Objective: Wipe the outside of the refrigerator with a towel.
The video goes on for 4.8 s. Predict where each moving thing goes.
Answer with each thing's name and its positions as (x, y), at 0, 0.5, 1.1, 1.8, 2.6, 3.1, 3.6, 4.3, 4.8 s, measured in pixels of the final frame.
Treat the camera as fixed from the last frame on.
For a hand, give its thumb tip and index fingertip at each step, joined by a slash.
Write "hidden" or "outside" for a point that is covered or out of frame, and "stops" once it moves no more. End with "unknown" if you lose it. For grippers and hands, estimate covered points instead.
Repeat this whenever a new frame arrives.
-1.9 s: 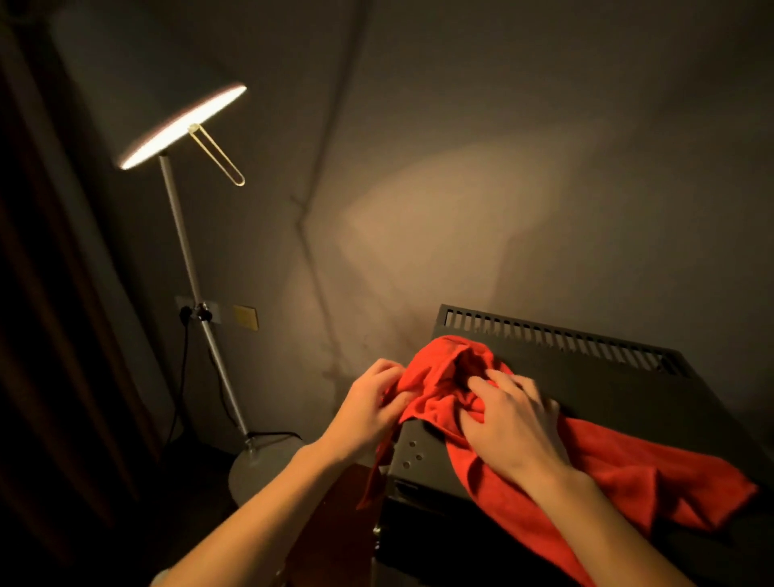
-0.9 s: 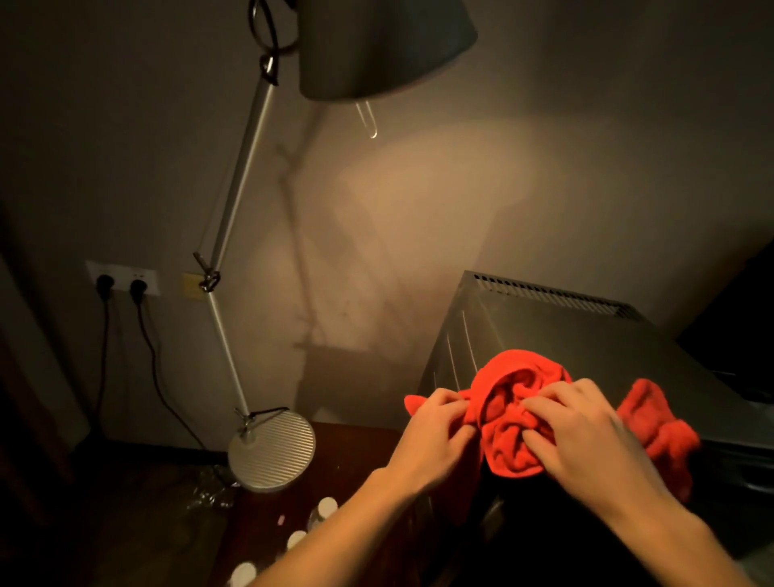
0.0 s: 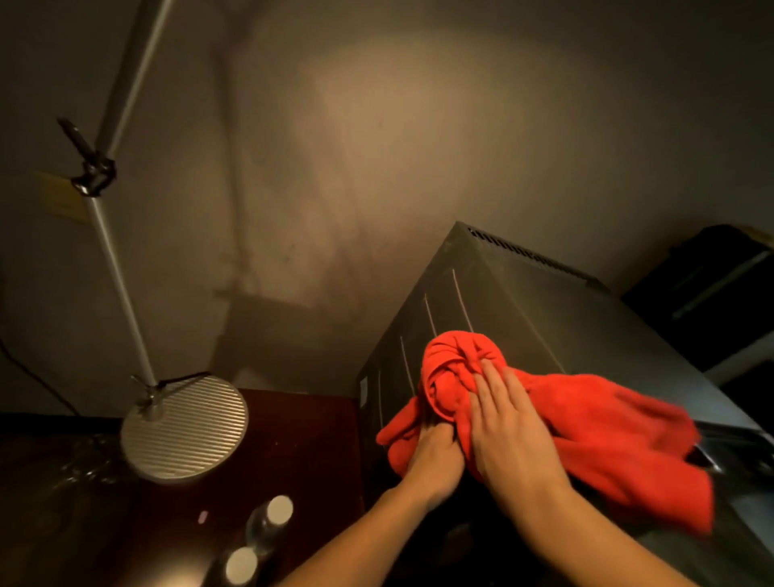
red towel: (544, 411) (503, 305) (506, 329) (489, 304) (473, 320) (467, 380) (458, 458) hidden hidden
left hand: (467, 418)/(456, 387) (438, 329)/(434, 315) (436, 376)/(424, 353) (438, 353)/(419, 318) (414, 365)/(396, 341) unknown
right hand: (472, 417)/(467, 371) (439, 309)/(437, 286) (431, 347)/(429, 327) (418, 344)/(417, 308) (409, 351)/(405, 327) unknown

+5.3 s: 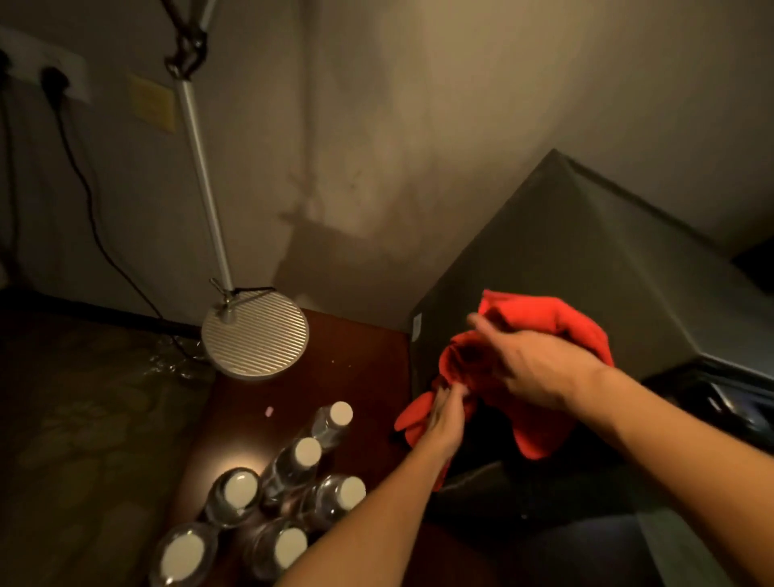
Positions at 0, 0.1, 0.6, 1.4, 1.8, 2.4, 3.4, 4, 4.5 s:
red towel: (496, 363) (526, 372) (563, 366) (598, 385) (549, 435) (508, 443) (464, 464) (490, 455) (470, 452)
left hand: (468, 388)/(470, 383) (485, 397)/(489, 391) (537, 399)/(518, 373) (587, 388)/(586, 386) (533, 453)/(543, 475) (494, 464)/(491, 417) (449, 490)/(441, 467) (495, 474)/(472, 430) (454, 495)/(444, 461)
right hand: (490, 364)/(471, 308) (548, 343)/(520, 289) (586, 409)/(615, 362) (628, 429)/(641, 391) (606, 509)/(610, 517) (531, 500)/(549, 461) (475, 531)/(478, 499) (518, 497)/(512, 458) (473, 506)/(478, 501)

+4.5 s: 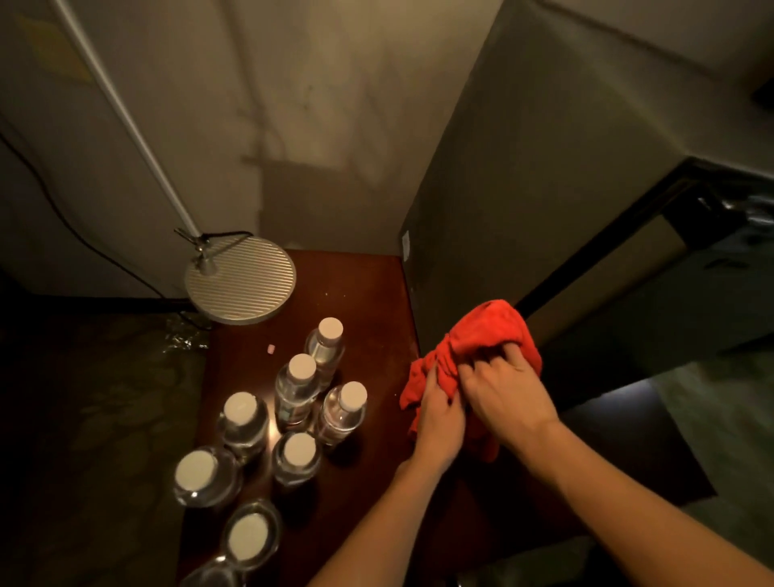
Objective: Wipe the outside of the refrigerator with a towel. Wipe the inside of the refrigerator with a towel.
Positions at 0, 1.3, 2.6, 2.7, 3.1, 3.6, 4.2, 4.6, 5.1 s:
red towel: (472, 345) (538, 426) (725, 544) (754, 568) (742, 551) (752, 447) (738, 455) (704, 467) (672, 464)
black refrigerator door: (659, 303) (659, 303) outside outside outside outside outside outside outside
left hand: (462, 387)/(449, 361) (537, 354)/(581, 335) outside outside outside outside outside (752, 419)/outside (705, 419)/(738, 407)
right hand: (479, 391)/(484, 386) (732, 310)/outside outside outside outside outside outside outside (726, 452)/(769, 420)

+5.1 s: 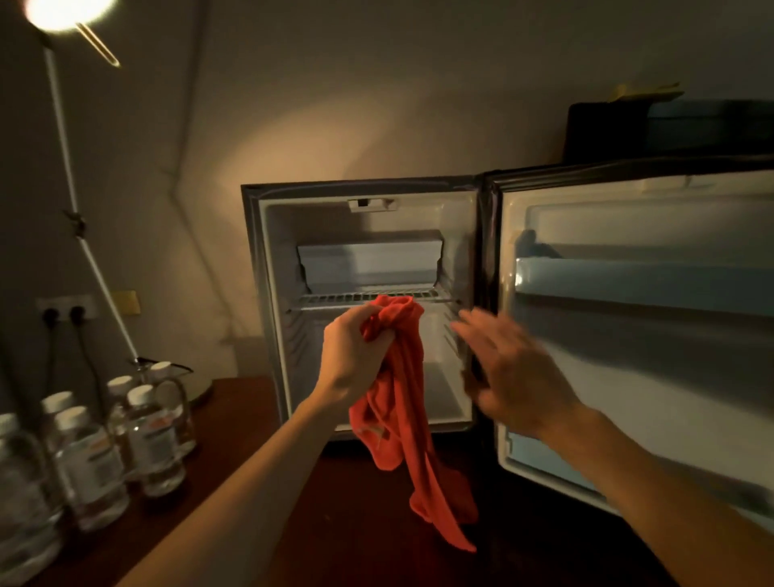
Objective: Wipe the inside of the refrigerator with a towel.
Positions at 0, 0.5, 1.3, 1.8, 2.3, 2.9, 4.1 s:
red towel: (399, 399) (324, 409) (333, 417) (271, 425) (301, 413) (294, 391) (341, 263)
left hand: (387, 333)/(395, 309) (335, 370)/(329, 344) (269, 413)/(266, 387) (243, 431)/(238, 397) (256, 429)/(255, 401) (251, 396)/(246, 371) (306, 362)/(311, 316)
right hand: (465, 381)/(457, 323) (318, 402)/(332, 345) (336, 380)/(351, 356) (270, 439)/(261, 415) (277, 375)/(275, 368) (272, 361)/(264, 334) (339, 220)/(345, 184)

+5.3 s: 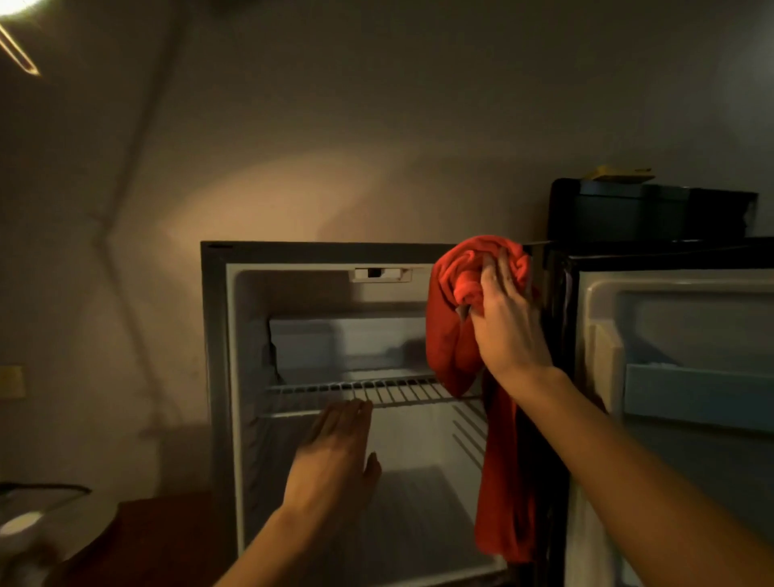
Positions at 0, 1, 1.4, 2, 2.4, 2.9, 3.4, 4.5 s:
red towel: (472, 345) (486, 450) (490, 455) (472, 519) (468, 528) (475, 574) (466, 571) outside
left hand: (370, 472)/(365, 418) (377, 488)/(364, 422) (376, 488)/(363, 414) (371, 550)/(371, 474) (356, 561)/(356, 489) outside/(338, 520) outside/(332, 517) outside
right hand: (469, 304)/(492, 256) (485, 386)/(527, 342) (480, 395)/(512, 337) (462, 510)/(517, 478) (459, 543)/(514, 496) (426, 585)/(466, 558) (461, 559)/(523, 541) outside

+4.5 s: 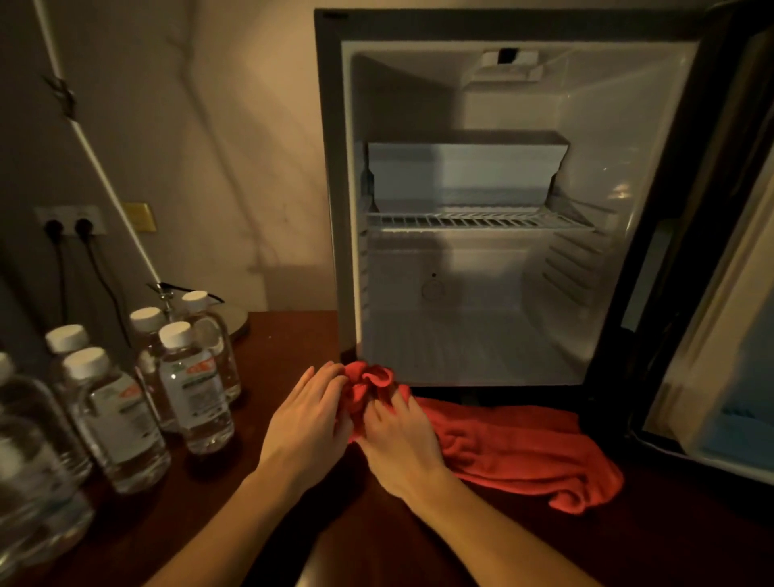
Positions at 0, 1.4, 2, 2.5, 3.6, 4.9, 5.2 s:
red towel: (484, 438) (480, 438) (384, 356) (379, 178) (579, 405) (739, 358) outside
left hand: (350, 414)/(349, 379) (328, 431)/(327, 382) (327, 422)/(315, 354) (339, 371)/(329, 305) (593, 361)/(593, 320) (644, 350)/(641, 323) (695, 334)/(684, 297)
right hand: (361, 434)/(361, 391) (366, 440)/(355, 403) (360, 328)/(347, 304) (411, 121)/(390, 71) (601, 339)/(561, 262) (754, 272)/outside outside

